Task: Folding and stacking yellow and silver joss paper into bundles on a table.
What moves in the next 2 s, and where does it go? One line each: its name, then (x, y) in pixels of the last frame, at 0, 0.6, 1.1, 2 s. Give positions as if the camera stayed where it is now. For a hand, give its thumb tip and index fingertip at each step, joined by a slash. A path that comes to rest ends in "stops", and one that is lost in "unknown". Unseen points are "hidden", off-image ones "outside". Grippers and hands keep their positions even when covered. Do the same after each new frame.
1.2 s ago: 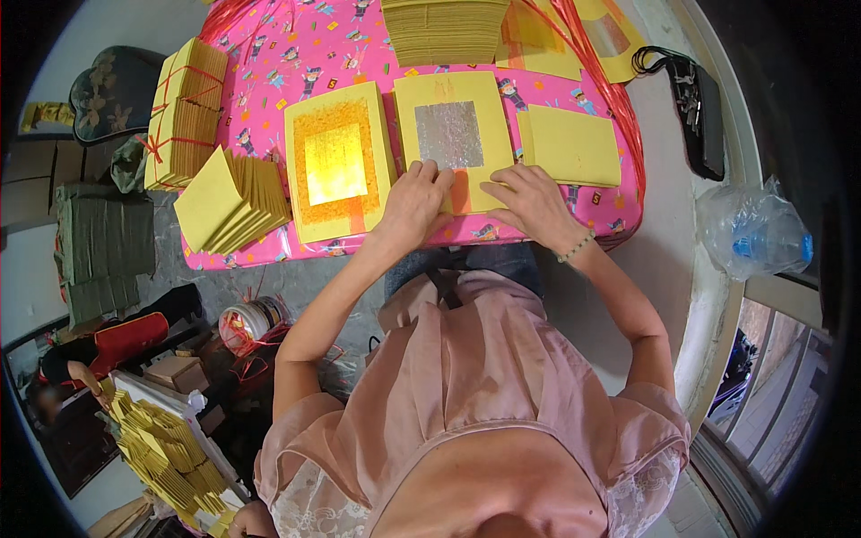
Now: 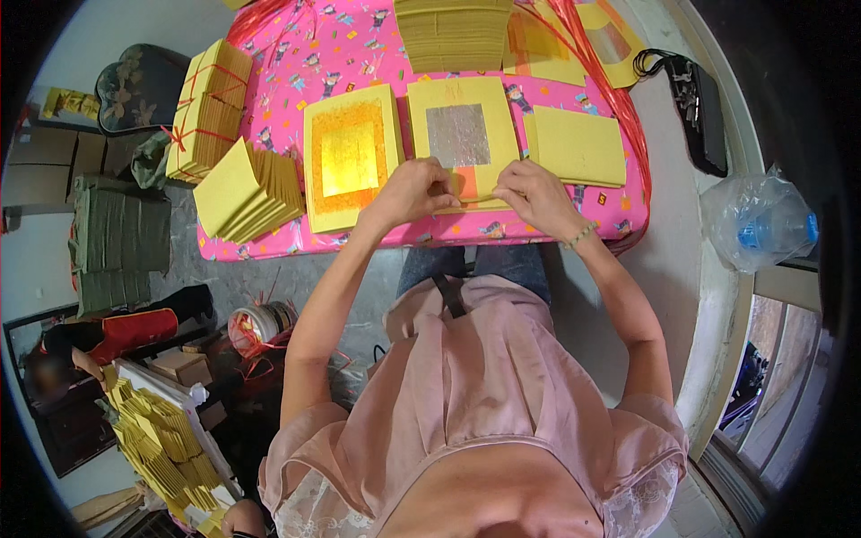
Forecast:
yellow joss paper sheet with silver foil square: (460, 137) (460, 130) (468, 105) (464, 111)
left hand: (453, 205)/(444, 195) (450, 188)/(447, 173) (485, 170)/(481, 115) (487, 163)/(474, 111)
right hand: (501, 193)/(504, 191) (491, 171)/(499, 162) (477, 79)/(483, 77) (459, 88)/(458, 82)

